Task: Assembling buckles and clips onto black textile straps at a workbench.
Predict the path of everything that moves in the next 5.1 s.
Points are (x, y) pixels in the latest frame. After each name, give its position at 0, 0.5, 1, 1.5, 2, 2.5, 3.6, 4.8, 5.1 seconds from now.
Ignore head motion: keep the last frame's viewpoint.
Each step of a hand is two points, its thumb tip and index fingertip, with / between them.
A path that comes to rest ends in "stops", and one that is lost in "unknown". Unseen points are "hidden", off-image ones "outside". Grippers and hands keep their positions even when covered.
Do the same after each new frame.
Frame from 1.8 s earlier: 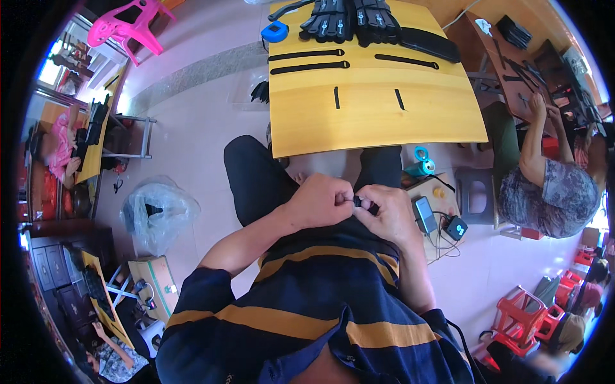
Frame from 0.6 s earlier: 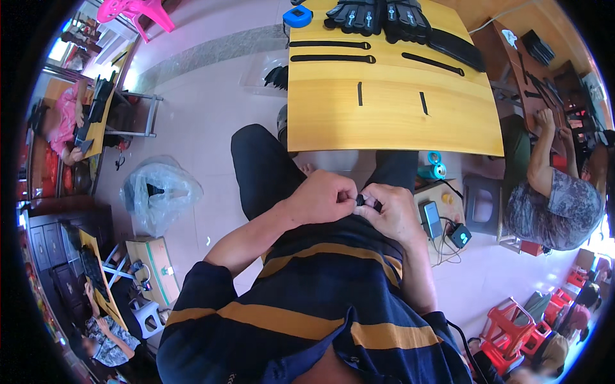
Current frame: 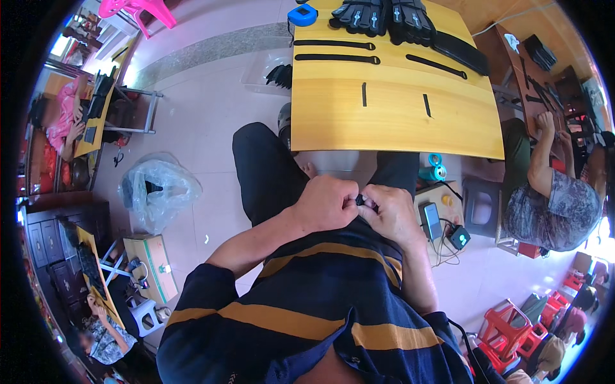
black hook-and-loop strap with buckle: (362, 201) (360, 199) (356, 200) (354, 199) (361, 200) (367, 197) (378, 187) (391, 133) (515, 108)
gray-black logo strap with buckle: hidden hidden hidden hidden hidden hidden (368, 204) (422, 208) (406, 211)
left hand: (351, 204)/(346, 204) (348, 202)/(345, 201) (344, 202)/(341, 200) (344, 202)/(340, 201) (350, 203)/(346, 204) (353, 197)/(349, 201) (370, 184)/(366, 192) (326, 121)/(315, 138) (501, 97)/(490, 106)
right hand: (359, 210)/(371, 202) (358, 208)/(370, 202) (354, 209)/(363, 202) (354, 208)/(361, 200) (360, 205)/(358, 193) (362, 204)/(360, 193) (380, 183)/(376, 181) (468, 200)/(458, 196) (443, 192)/(429, 189)

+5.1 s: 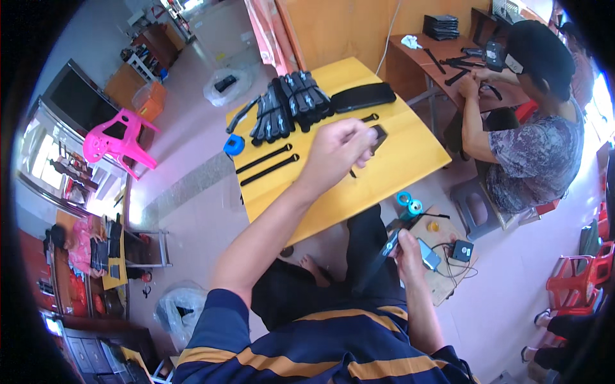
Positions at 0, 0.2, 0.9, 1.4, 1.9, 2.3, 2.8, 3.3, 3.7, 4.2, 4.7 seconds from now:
black hook-and-loop strap with buckle: (378, 136) (392, 113) (382, 135) (388, 134) stops
gray-black logo strap with buckle: (378, 263) (381, 260) (377, 250) (361, 257) (349, 272) (352, 264) (351, 253) (350, 257) (348, 259) (346, 260) (343, 263)
left hand: (369, 134)/(368, 148) (376, 115)/(379, 128) (354, 143)/(346, 151) (350, 231)/(346, 234) (349, 254)/(346, 256) (347, 252)/(346, 254) (346, 257)/(343, 258) (344, 260)/(342, 262) (342, 264)/(339, 265) (342, 262)/(339, 266) (339, 263)/(334, 267)
right hand: (403, 230)/(390, 234) (404, 233)/(391, 237) (391, 227)/(381, 231) (364, 237)/(362, 237) (356, 254)/(355, 248) (353, 256)/(356, 248) (352, 258)/(354, 254) (351, 262)/(353, 258) (349, 265)/(351, 261) (347, 264)/(350, 262) (344, 268)/(346, 265)

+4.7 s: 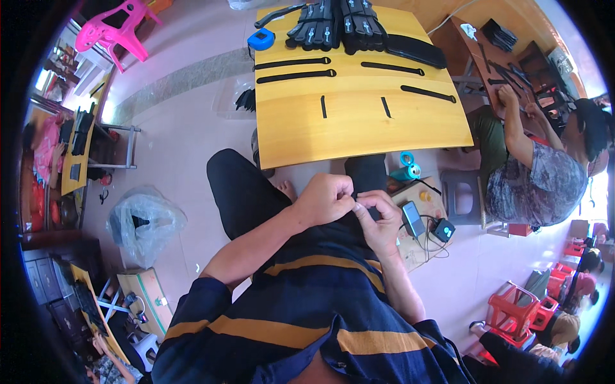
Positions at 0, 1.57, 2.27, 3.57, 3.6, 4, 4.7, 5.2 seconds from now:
gray-black logo strap with buckle: (355, 200) (349, 185) (335, 190) hidden hidden (375, 165) (465, 135) (446, 125)
gray-black logo strap with buckle: hidden hidden hidden hidden hidden (349, 170) (133, 178) (140, 190)
left hand: (348, 199)/(342, 202) (347, 190)/(340, 193) (346, 174)/(335, 185) (354, 176)/(340, 182) (353, 176)/(340, 182) (328, 166)/(327, 173) (100, 187)/(103, 186) (98, 197)/(101, 202)
right hand: (355, 205)/(359, 203) (355, 187)/(353, 185) (352, 183)/(352, 179) (359, 174)/(356, 181) (358, 174)/(355, 180) (406, 157)/(395, 160) (501, 142)/(491, 146) (479, 126)/(470, 132)

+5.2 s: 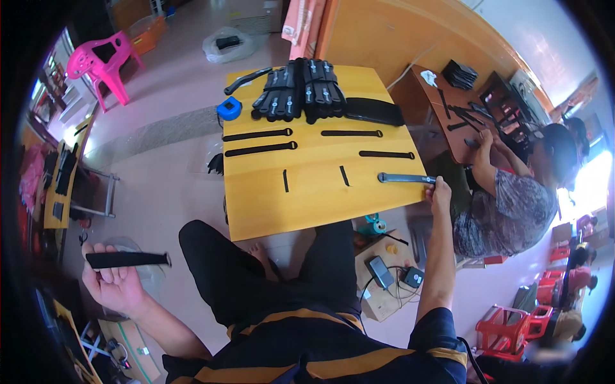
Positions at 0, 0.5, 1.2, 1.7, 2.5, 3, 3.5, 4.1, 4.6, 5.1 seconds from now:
gray-black logo strap with buckle: (127, 259) (151, 245) (308, 237) (313, 200) (311, 163) stops
left hand: (90, 261)/(92, 265) (124, 244)/(131, 249) (276, 235)/(271, 218) (270, 209)/(274, 213) (276, 166)/(270, 173) stops
right hand: (440, 175)/(432, 182) (423, 172)/(432, 164) (325, 209)/(320, 205) (346, 184)/(340, 183) (351, 161)/(352, 166) stops

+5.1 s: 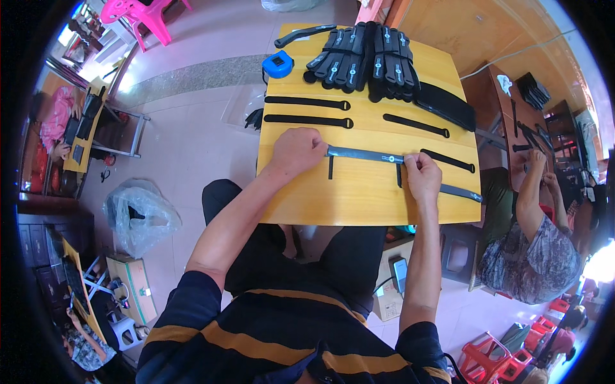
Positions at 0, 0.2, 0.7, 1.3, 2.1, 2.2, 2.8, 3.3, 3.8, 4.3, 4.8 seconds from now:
left hand: (323, 146)/(316, 150) (323, 146)/(315, 151) (323, 145)/(315, 150) (321, 148)/(312, 152) (337, 193)/(334, 149) (335, 194)/(332, 150) (326, 193)/(328, 150) (329, 193)/(326, 147) (321, 186)/(316, 145) (321, 187)/(322, 152) (322, 191)/(321, 152)
right hand: (408, 155)/(409, 164) (407, 155)/(410, 163) (405, 155)/(410, 163) (404, 156)/(410, 162) (404, 154)/(412, 160) (405, 155)/(413, 160) (319, 187)/(337, 151) unknown

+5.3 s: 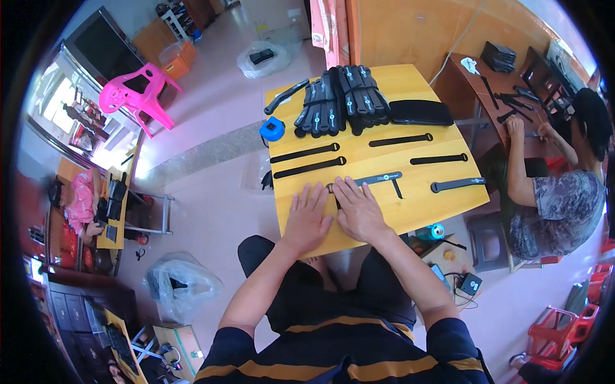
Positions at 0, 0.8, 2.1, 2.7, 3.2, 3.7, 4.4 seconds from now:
black strap with buckle and logo side: (309, 167) (309, 167) (356, 210) (360, 217) (365, 193) (364, 190) (363, 189)
left hand: (328, 218)/(324, 191) (324, 207)/(321, 183) (345, 214)/(345, 209) (328, 211)/(329, 213) (323, 199)/(322, 203) (327, 196)/(324, 202) (327, 195)/(324, 202)
right hand: (343, 211)/(338, 186) (402, 190)/(411, 164) (359, 212)/(356, 206) (372, 222)/(373, 219) (396, 188)/(393, 186) (400, 180)/(401, 177) (401, 181)/(403, 178)

